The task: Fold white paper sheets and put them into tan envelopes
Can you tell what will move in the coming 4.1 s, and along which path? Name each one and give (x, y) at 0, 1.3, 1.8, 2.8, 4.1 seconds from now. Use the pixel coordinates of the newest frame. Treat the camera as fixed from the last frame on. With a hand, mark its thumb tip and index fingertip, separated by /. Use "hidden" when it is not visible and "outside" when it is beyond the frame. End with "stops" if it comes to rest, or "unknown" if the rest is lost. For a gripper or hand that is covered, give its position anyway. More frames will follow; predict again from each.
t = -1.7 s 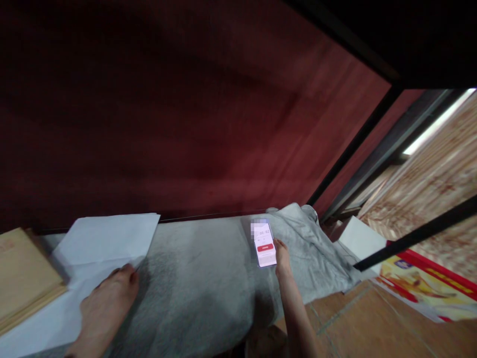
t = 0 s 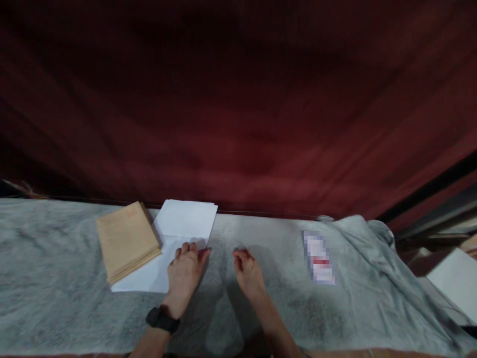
white paper sheet: (173, 241) (247, 262) (243, 265) (246, 265) (251, 259)
left hand: (201, 251)/(196, 251) (243, 268)/(238, 251) (252, 273)/(245, 253) (237, 275)/(227, 250) unknown
right hand: (240, 259)/(231, 256) (271, 259)/(265, 253) (267, 261)/(263, 250) (259, 269)/(269, 251) (261, 271)/(269, 250)

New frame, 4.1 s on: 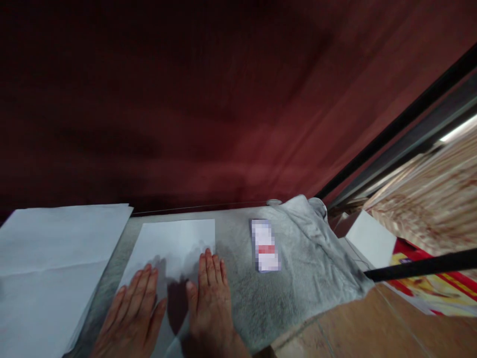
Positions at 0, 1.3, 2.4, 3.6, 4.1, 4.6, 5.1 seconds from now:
right hand: (191, 289)/(202, 259) (184, 245)/(192, 229) (203, 240)/(213, 224) (186, 313)/(190, 281) (188, 311)/(190, 281) (199, 293)/(208, 265) (215, 273)/(216, 254)

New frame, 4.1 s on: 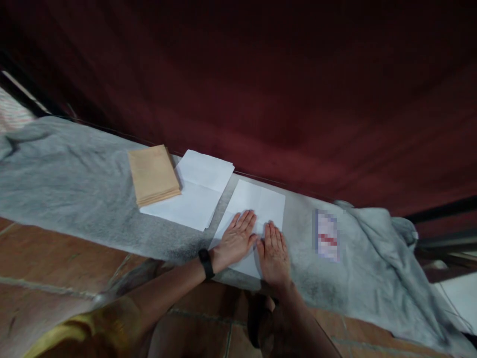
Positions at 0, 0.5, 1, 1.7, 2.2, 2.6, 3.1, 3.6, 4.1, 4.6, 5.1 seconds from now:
left hand: (256, 236)/(257, 218) (250, 241)/(248, 220) (261, 274)/(267, 247) (268, 263)/(267, 238) (258, 248)/(258, 225) (240, 242)/(247, 222) (240, 236)/(243, 216) (242, 226)/(239, 210) (253, 208)/(258, 197) (246, 199)/(242, 186) (254, 204)/(256, 192)
right hand: (260, 243)/(267, 225) (268, 237)/(277, 222) (280, 231)/(283, 219) (283, 226)/(281, 224) (281, 224)/(281, 216) (249, 240)/(252, 223) (258, 239)/(265, 223) (271, 229)/(278, 218) (257, 203)/(257, 195) (270, 202)/(278, 195) (258, 203)/(261, 194)

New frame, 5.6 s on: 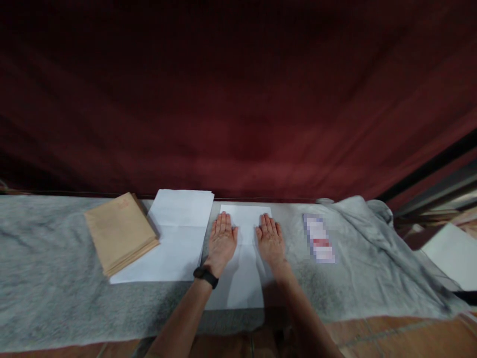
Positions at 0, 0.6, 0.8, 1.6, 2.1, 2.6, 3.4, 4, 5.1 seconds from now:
left hand: (235, 229)/(228, 216) (246, 258)/(248, 237) (244, 266)/(248, 244) (242, 267)/(236, 245) (247, 281)/(249, 256) (240, 274)/(237, 251) (246, 251)/(249, 232) (241, 236)/(244, 221) (231, 234)/(227, 220)
right hand: (259, 229)/(262, 216) (250, 251)/(251, 232) (247, 261)/(248, 242) (268, 262)/(274, 241) (251, 281)/(249, 258) (258, 274)/(261, 251) (252, 244)/(252, 230) (244, 225)/(244, 216) (263, 224)/(272, 214)

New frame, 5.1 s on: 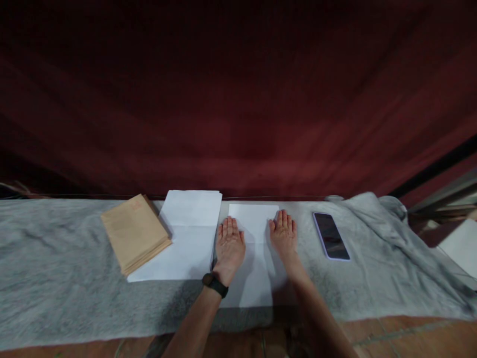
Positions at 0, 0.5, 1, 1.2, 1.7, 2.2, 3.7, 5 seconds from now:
left hand: (241, 233)/(236, 219) (257, 243)/(260, 227) (242, 233)/(235, 220) (249, 240)/(242, 224) (257, 255)/(259, 237) (258, 241)/(260, 229) (263, 242)/(262, 224) (231, 256)/(232, 243)
right hand: (273, 222)/(281, 212) (258, 244)/(258, 228) (274, 244)/(278, 227) (275, 248)/(279, 230) (264, 260)/(266, 240) (252, 280)/(251, 258) (249, 315)/(238, 307) (299, 268)/(282, 244)

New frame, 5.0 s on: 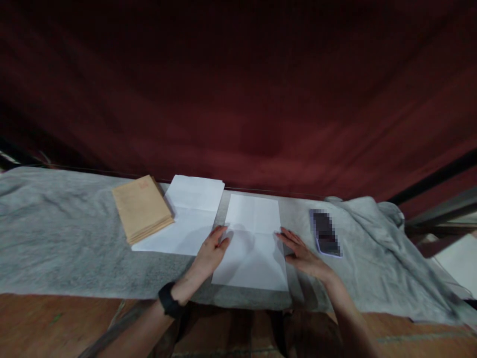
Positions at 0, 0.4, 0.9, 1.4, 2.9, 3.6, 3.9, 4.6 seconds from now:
white paper sheet: (252, 235) (252, 234) (262, 220) (259, 231) (259, 233) (261, 234) (260, 235) (252, 234)
left hand: (228, 239)/(229, 229) (226, 235)/(229, 228) (234, 235)/(238, 230) (231, 239)/(230, 222) (250, 237)/(250, 220) (242, 234)/(240, 219) (241, 235)/(239, 219) (253, 240)/(250, 223)
right hand: (290, 259)/(277, 236) (283, 252)/(274, 237) unknown

